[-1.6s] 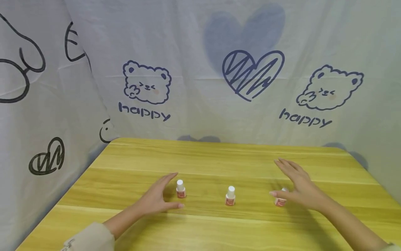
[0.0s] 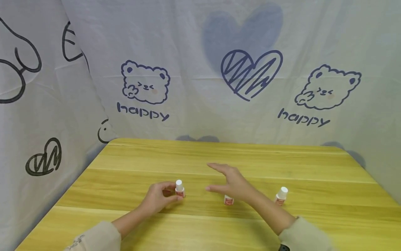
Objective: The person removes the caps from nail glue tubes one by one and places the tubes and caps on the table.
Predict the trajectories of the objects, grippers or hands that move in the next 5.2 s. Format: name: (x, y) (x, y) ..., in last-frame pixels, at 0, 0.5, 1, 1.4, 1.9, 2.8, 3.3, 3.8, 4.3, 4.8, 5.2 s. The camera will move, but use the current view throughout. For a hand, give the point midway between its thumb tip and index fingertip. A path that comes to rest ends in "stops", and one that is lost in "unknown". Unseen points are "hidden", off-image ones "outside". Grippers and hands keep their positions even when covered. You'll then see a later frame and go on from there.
right hand: (204, 173) (195, 175) (189, 177) (186, 177) (181, 178) (177, 180) stops

